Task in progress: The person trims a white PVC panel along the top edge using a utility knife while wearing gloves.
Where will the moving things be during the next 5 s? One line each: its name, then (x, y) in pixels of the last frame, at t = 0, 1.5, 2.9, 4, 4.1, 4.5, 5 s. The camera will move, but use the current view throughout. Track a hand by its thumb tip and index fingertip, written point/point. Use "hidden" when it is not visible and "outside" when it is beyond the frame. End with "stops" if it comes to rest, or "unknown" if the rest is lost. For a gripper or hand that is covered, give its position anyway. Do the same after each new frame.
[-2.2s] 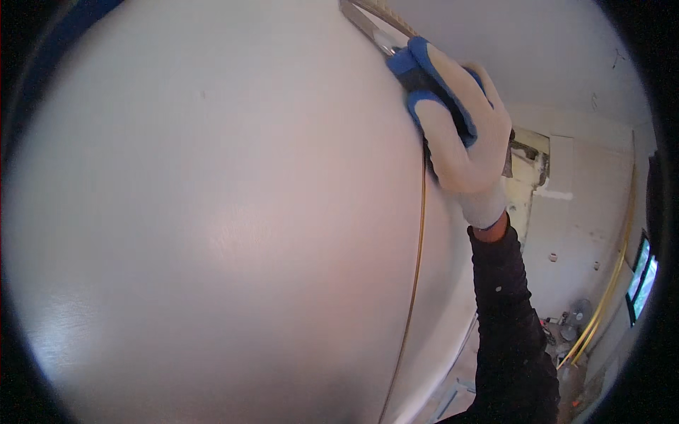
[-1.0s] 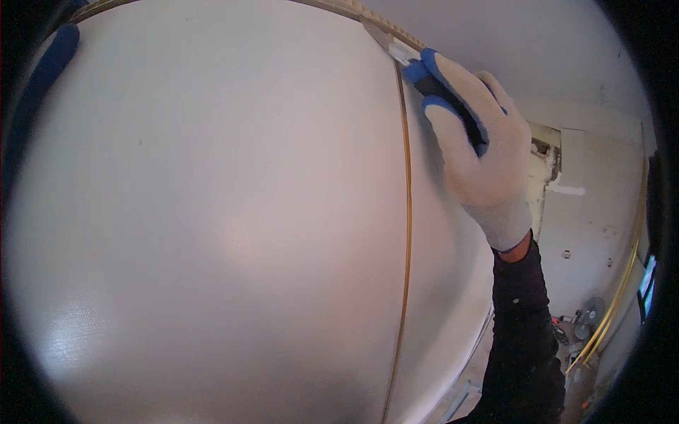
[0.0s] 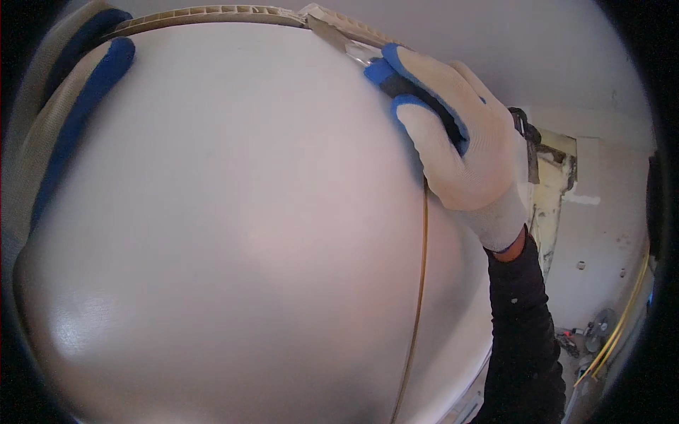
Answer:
blue and black utility knife: (388, 78) (430, 112) (463, 258) (469, 276) (469, 276) (471, 275) (426, 350)
left hand: (110, 48)/(120, 15) (125, 85)/(121, 38) (318, 22)/(290, 11) outside (370, 14)/outside (399, 54)/(382, 43) (368, 24)/(335, 22)
right hand: (415, 110)/(404, 59) (434, 140)/(450, 103) (479, 272)/(470, 243) (496, 276)/(466, 262) (495, 275)/(469, 258) (497, 274)/(465, 260) (441, 353)/(410, 336)

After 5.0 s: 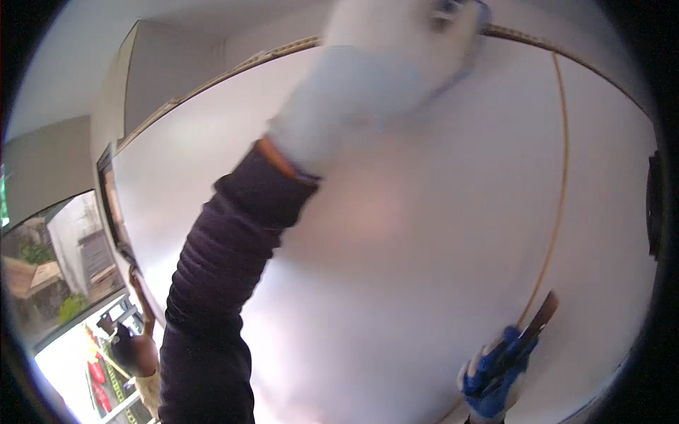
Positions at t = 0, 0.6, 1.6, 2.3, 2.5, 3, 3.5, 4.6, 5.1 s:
blue and black utility knife: (515, 348) (347, 381) (334, 390) (261, 374) (224, 353) (214, 347) (163, 236) (159, 135) (161, 217)
left hand: (471, 5)/(456, 3) (247, 62)/(258, 49) (138, 256)/(142, 237) outside outside (124, 328)/(126, 324) (134, 94)/(150, 82) (167, 82)/(167, 77) (120, 126)/(127, 124)
right hand: (522, 359)/(512, 324) (356, 391)/(344, 373) (347, 406)/(331, 388) (263, 384)/(258, 377) (226, 362)/(225, 357) (216, 352)/(216, 350) (152, 254)/(155, 238) (133, 149)/(148, 143) (157, 232)/(157, 219)

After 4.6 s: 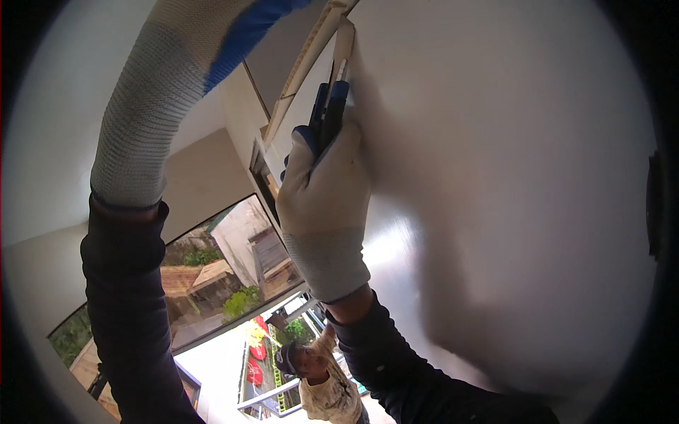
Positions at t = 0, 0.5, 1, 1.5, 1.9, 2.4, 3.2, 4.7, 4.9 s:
blue and black utility knife: (332, 98) (370, 251) (356, 259) (343, 261) (331, 259) (301, 243) (265, 153) (273, 150) (275, 148)
left hand: outside (244, 122)/(255, 117) (239, 133)/(244, 131) (245, 132)/(253, 123) (235, 125)/(242, 130) (265, 117)/(272, 116) (276, 110)/(272, 94) (269, 118)/(260, 105) (259, 125)/(269, 125)
right hand: (276, 143)/(309, 122) (367, 282)/(358, 252) (354, 289)/(356, 263) (342, 292)/(341, 263) (327, 286)/(331, 258) (304, 266)/(304, 241) (285, 166)/(264, 155) (290, 157)/(268, 154) (292, 153)/(270, 151)

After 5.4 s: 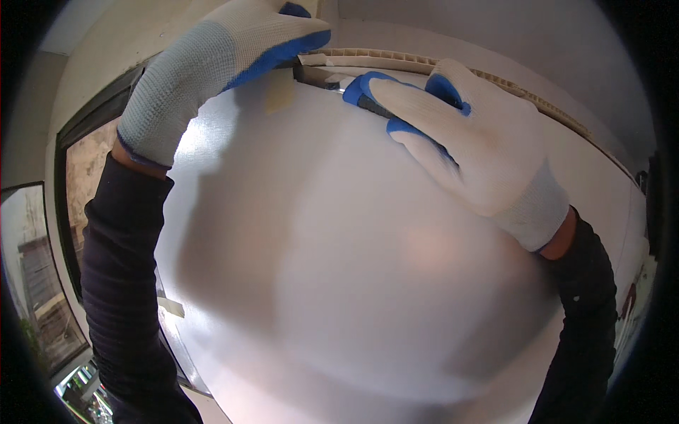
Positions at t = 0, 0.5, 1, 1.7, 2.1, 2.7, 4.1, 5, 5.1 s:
blue and black utility knife: (361, 94) (396, 88) (438, 116) (515, 135) (529, 127) (571, 151) (593, 163) (586, 202) (575, 180)
left hand: (269, 51)/(278, 26) (295, 37)/(289, 13) (265, 39)/(255, 23) (271, 43)/(269, 21) (258, 42)/(252, 27) (296, 27)/(277, 18) (532, 99)/(531, 81) (517, 79)/(492, 53) (488, 80)/(469, 56)
right hand: (416, 137)/(393, 93) (446, 145)/(428, 104) (475, 155)/(459, 113) (536, 170)/(529, 131) (552, 171)/(547, 136) (581, 177)/(581, 149) (603, 184)/(602, 160) (591, 221)/(599, 189) (580, 207)/(589, 174)

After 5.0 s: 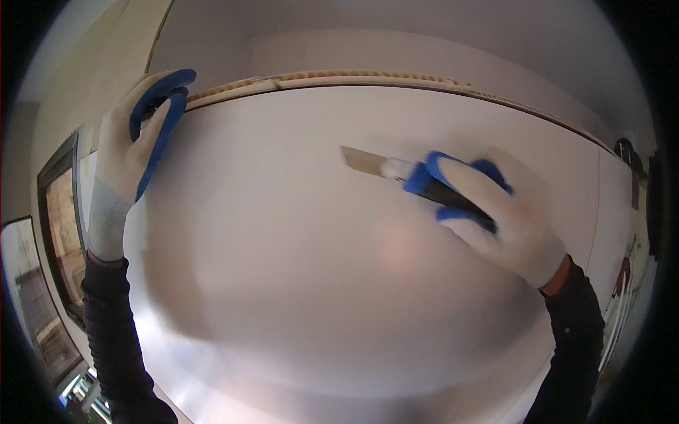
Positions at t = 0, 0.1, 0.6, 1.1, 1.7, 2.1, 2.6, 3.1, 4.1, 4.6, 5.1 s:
blue and black utility knife: (420, 183) (367, 155) (281, 144) (205, 140) (144, 142) (155, 140) (224, 120) (306, 109) (329, 116) (361, 108) (461, 114)
left hand: (170, 99)/(176, 79) (160, 113)/(166, 94) (156, 116)/(166, 94) (102, 126)/(106, 106) (119, 120)/(124, 96) (117, 103)/(143, 112) (126, 121)/(128, 92) (115, 121)/(119, 94) (220, 91)/(213, 75) (237, 95)/(229, 80) (234, 93)/(227, 81)
right hand: (453, 212)/(442, 157) (410, 194)/(385, 139) (343, 135)/(319, 92) (253, 157)/(211, 126) (172, 154)/(144, 135) (188, 152)/(161, 131) (260, 138)/(227, 107) (347, 140)/(317, 96) (372, 147)/(341, 102) (395, 141)/(370, 92) (472, 144)/(463, 103)

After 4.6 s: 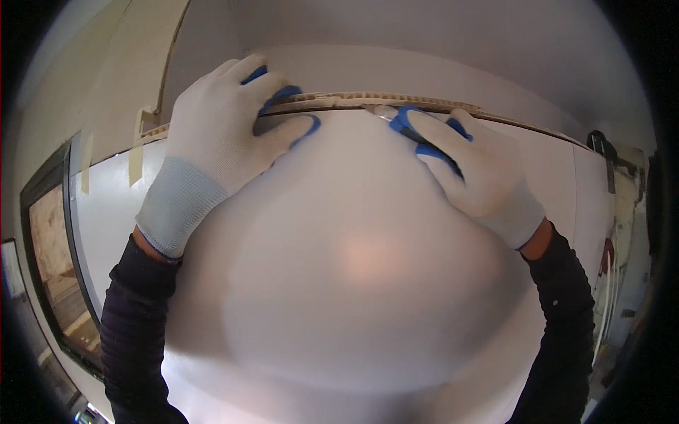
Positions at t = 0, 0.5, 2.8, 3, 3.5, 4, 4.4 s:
blue and black utility knife: (405, 127) (475, 131) (484, 147) (486, 146) (487, 156) (485, 168) (502, 226)
left hand: (290, 107)/(279, 90) (283, 105)/(273, 91) (416, 103)/(400, 90) (419, 101)/(403, 87) (431, 103)/(410, 93) (437, 98)/(419, 85) (444, 103)/(428, 92)
right hand: (432, 156)/(416, 115) (483, 156)/(477, 122) (490, 169)/(492, 137) (493, 170)/(495, 136) (495, 195)/(504, 153) (492, 203)/(502, 165) (503, 253)/(517, 218)

